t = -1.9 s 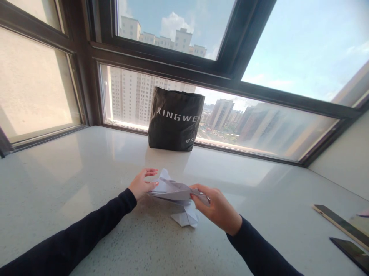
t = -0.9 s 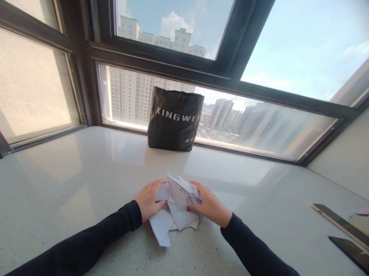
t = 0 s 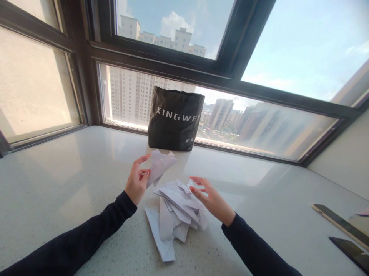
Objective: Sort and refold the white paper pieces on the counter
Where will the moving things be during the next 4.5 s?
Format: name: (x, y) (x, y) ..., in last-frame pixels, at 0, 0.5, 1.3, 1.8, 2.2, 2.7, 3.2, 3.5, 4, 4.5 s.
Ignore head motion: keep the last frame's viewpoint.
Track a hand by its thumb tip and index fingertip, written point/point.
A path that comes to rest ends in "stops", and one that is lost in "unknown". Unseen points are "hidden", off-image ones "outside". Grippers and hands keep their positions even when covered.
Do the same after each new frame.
left hand: (150, 171)/(148, 158) (173, 206)/(173, 182) (155, 186)/(160, 176) (169, 202)/(171, 182) (160, 181)/(162, 170) (153, 173)/(155, 163) (172, 206)/(176, 186) (161, 182)/(164, 171) (175, 242)/(180, 199) (158, 193)/(164, 173)
right hand: (192, 188)/(189, 179) (189, 187)/(187, 179) (199, 188)/(196, 178) (180, 217)/(181, 182) (196, 187)/(199, 169) (196, 200)/(189, 178) (179, 229)/(177, 191) (192, 192)/(189, 178) (217, 235)/(200, 192) (199, 191)/(196, 180)

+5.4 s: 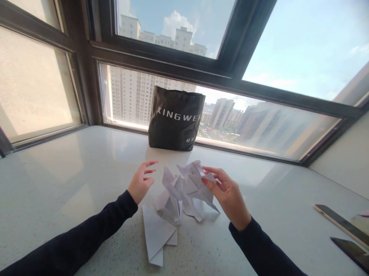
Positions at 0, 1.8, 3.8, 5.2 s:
pile of folded white paper pieces: (176, 205) (171, 217) (170, 216) (148, 194)
right hand: (204, 180)/(201, 172) (207, 205)/(205, 185) (191, 226)/(195, 181) (175, 181)/(170, 176)

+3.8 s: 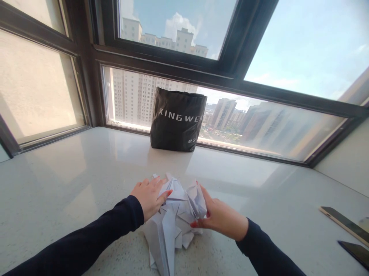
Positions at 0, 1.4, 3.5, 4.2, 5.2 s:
pile of folded white paper pieces: (173, 216) (151, 194) (132, 199) (127, 193) (128, 200)
left hand: (171, 194)/(167, 182) (176, 238)/(185, 217) (133, 171)/(130, 167) (154, 223)/(159, 218) (185, 266)/(198, 253)
right hand: (194, 226)/(197, 181) (177, 182)/(172, 176) (156, 167)/(156, 163) (147, 173)/(148, 168) (175, 210)/(170, 194)

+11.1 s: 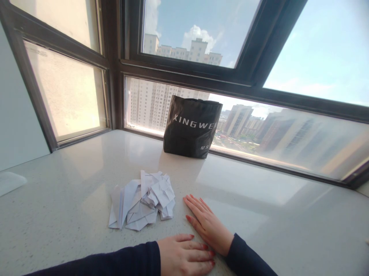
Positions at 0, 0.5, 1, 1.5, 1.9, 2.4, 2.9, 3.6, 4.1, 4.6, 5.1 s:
left hand: outside/(214, 268) outside/(214, 267) (200, 275)/(215, 268) (200, 275)/(215, 267) (200, 275)/(214, 268) (200, 275)/(215, 267) outside/(214, 268) (200, 275)/(216, 268) (200, 275)/(215, 269) outside/(215, 270) (168, 192)/(158, 184)

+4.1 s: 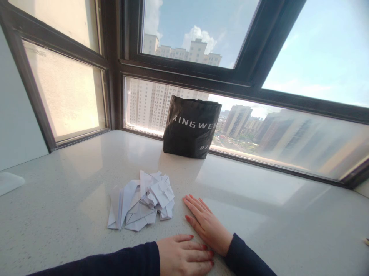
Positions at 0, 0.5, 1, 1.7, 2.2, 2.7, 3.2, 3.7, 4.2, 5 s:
square folded white paper: hidden hidden hidden (185, 204) (193, 192) (205, 188) (196, 193) (198, 194) (199, 192) (204, 190)
square folded white paper: hidden hidden hidden hidden hidden (188, 196) (192, 211) (192, 211) (192, 211) (186, 201)
left hand: (199, 275)/(214, 269) outside/(214, 271) (167, 192)/(158, 184) (186, 202)/(184, 192) (160, 180)/(160, 178) (178, 198)/(181, 203) (184, 212)/(188, 216) (186, 199)/(190, 191) (186, 205)/(182, 185) (183, 201)/(177, 182)
right hand: (187, 218)/(182, 201) (187, 218)/(182, 201) (186, 219)/(182, 200) (192, 207)/(193, 215) (200, 198)/(200, 206) (210, 193)/(207, 192) (201, 200)/(199, 204) (205, 199)/(201, 200) (207, 197)/(202, 201) (211, 195)/(206, 201)

